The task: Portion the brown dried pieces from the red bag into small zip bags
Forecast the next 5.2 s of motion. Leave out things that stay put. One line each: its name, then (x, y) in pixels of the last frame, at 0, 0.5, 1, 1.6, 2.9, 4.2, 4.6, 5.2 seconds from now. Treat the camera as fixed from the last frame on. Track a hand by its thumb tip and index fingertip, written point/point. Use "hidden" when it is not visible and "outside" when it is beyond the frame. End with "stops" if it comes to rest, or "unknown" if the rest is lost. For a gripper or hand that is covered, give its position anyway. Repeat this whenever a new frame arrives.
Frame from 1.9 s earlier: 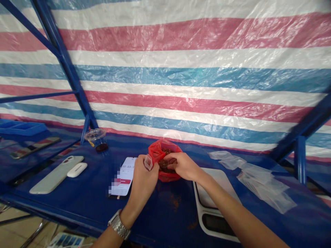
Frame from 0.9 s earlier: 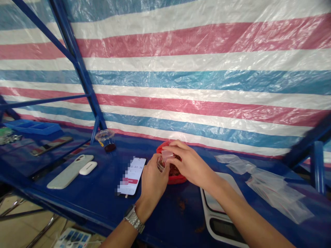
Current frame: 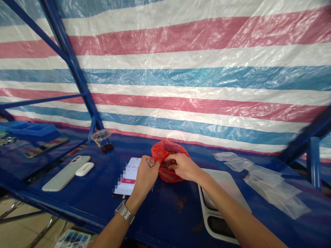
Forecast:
small clear zip bag: (150, 163) (157, 162) (158, 164) (158, 163) (175, 163) (227, 191) stops
small clear plastic scoop cup: (168, 164) (168, 153) (162, 157) (162, 154) hidden (173, 164) stops
left hand: (157, 161)/(154, 161) (163, 159)/(160, 160) (163, 161)/(160, 157) (165, 159)/(161, 154) (186, 166)/(177, 151) (202, 182)/(208, 187) (202, 183)/(208, 188) (203, 182)/(207, 185)
right hand: (171, 168)/(163, 166) (171, 155)/(164, 152) (166, 158)/(154, 156) (167, 156)/(152, 155) (185, 157)/(180, 160) (243, 172)/(235, 171) (237, 173)/(227, 170) (229, 173)/(223, 174)

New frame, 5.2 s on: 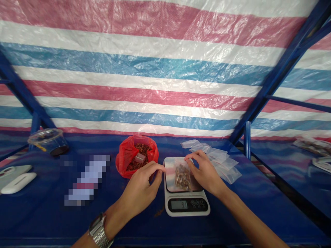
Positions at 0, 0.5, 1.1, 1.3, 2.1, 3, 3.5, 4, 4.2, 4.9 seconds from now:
small clear zip bag: (182, 175) (182, 179) (143, 178) (124, 169) (113, 163) (115, 159) (143, 162) (177, 172) stops
small clear plastic scoop cup: (140, 158) (140, 158) (140, 158) (139, 158) (133, 155) (136, 141) hidden hidden hidden hidden
left hand: (162, 171)/(168, 173) (163, 173)/(165, 170) (157, 179)/(153, 179) (133, 169)/(129, 171) (120, 162)/(117, 163) (124, 154)/(119, 154) (159, 173)/(139, 145) (155, 168)/(151, 152) (155, 169)/(154, 156) (152, 166)/(155, 163)
right hand: (188, 159)/(184, 160) (183, 164)/(181, 164) (150, 158)/(145, 155) (137, 157)/(136, 155) (137, 157)/(129, 156) (133, 147)/(124, 144) (149, 155)/(146, 154) (190, 156)/(186, 150) (193, 153)/(188, 152) (187, 157)/(184, 155)

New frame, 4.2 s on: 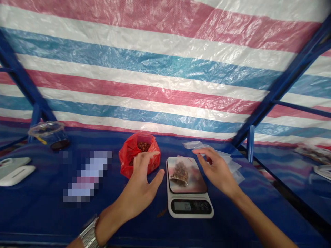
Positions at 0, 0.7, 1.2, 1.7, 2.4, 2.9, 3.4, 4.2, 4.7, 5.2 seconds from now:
small clear zip bag: (180, 172) (180, 172) (180, 172) (171, 162) (145, 150) (144, 152) (144, 146) (185, 174) stops
left hand: (160, 168)/(159, 154) (156, 165)/(160, 162) (157, 166)/(161, 164) (165, 167)/(164, 156) (149, 152)/(151, 150) (149, 151)/(152, 153) (149, 155)/(144, 140) (164, 165)/(165, 154) (163, 167)/(166, 161) (162, 167)/(166, 163)
right hand: (198, 154)/(192, 152) (191, 157)/(188, 155) (189, 159)/(187, 159) (174, 153)/(174, 152) (141, 142)/(142, 144) (142, 143)/(143, 149) (151, 144)/(152, 138) (195, 156)/(190, 152) (197, 154)/(192, 153) (196, 155)/(194, 159)

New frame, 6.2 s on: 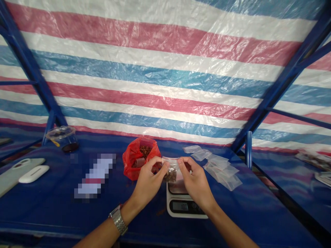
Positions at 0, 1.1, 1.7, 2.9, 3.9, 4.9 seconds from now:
small clear zip bag: (171, 169) (173, 170) (171, 168) hidden hidden (173, 156)
small clear zip bag: (192, 149) (192, 149) (192, 149) hidden (164, 161) (127, 152)
left hand: (170, 163)/(169, 168) (172, 163)/(173, 165) (171, 163)/(171, 164) (154, 152)/(158, 150) (170, 170)/(163, 151) (124, 158)/(126, 155)
right hand: (179, 159)/(176, 163) (180, 158)/(176, 162) (174, 163)/(171, 165) (180, 143)/(179, 143) (166, 157)/(164, 152) (143, 167)/(141, 159)

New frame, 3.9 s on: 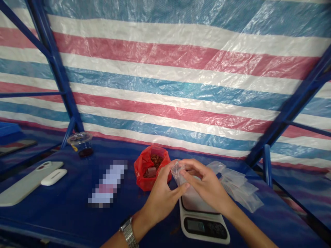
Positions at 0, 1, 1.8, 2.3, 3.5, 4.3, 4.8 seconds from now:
small clear plastic scoop cup: (152, 172) (152, 172) (156, 165) (158, 169) (159, 158) (158, 164) (158, 165)
small clear zip bag: (178, 173) (139, 160) (134, 158) (135, 159) (152, 164) (143, 167) (138, 163)
left hand: (186, 183)/(177, 161) (136, 166)/(138, 163) (137, 160)/(138, 159) (138, 162)/(139, 160) (158, 163)/(154, 157) (147, 166)/(140, 163) (141, 163)/(138, 161)
right hand: (182, 170)/(179, 163) (155, 177)/(153, 168) (161, 166)/(157, 162) (161, 171)/(156, 166) (166, 161)/(157, 158) (165, 164)/(159, 162) (164, 167)/(156, 165)

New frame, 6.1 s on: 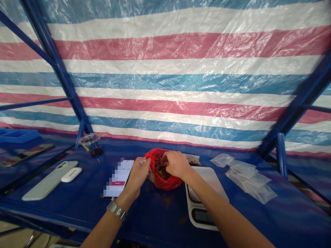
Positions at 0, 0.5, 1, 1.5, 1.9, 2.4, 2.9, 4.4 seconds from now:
small clear plastic scoop cup: (165, 161) (164, 162) (165, 154) (157, 154) (160, 146) (163, 161) (166, 165) (168, 155)
small clear zip bag: (145, 164) (143, 164) (145, 157) (153, 160) (148, 158) (144, 165) hidden (146, 159)
left hand: (150, 157)/(149, 161) (147, 158)/(146, 160) (150, 156)/(148, 154) (160, 160)/(156, 154) (154, 156)/(150, 156) (147, 164)/(143, 162) unknown
right hand: (167, 165)/(163, 162) (166, 165)/(162, 162) (169, 156)/(163, 155) (163, 156)/(153, 155) (166, 150)/(157, 147) (170, 163)/(160, 160) (172, 168)/(163, 167) (171, 158)/(164, 155)

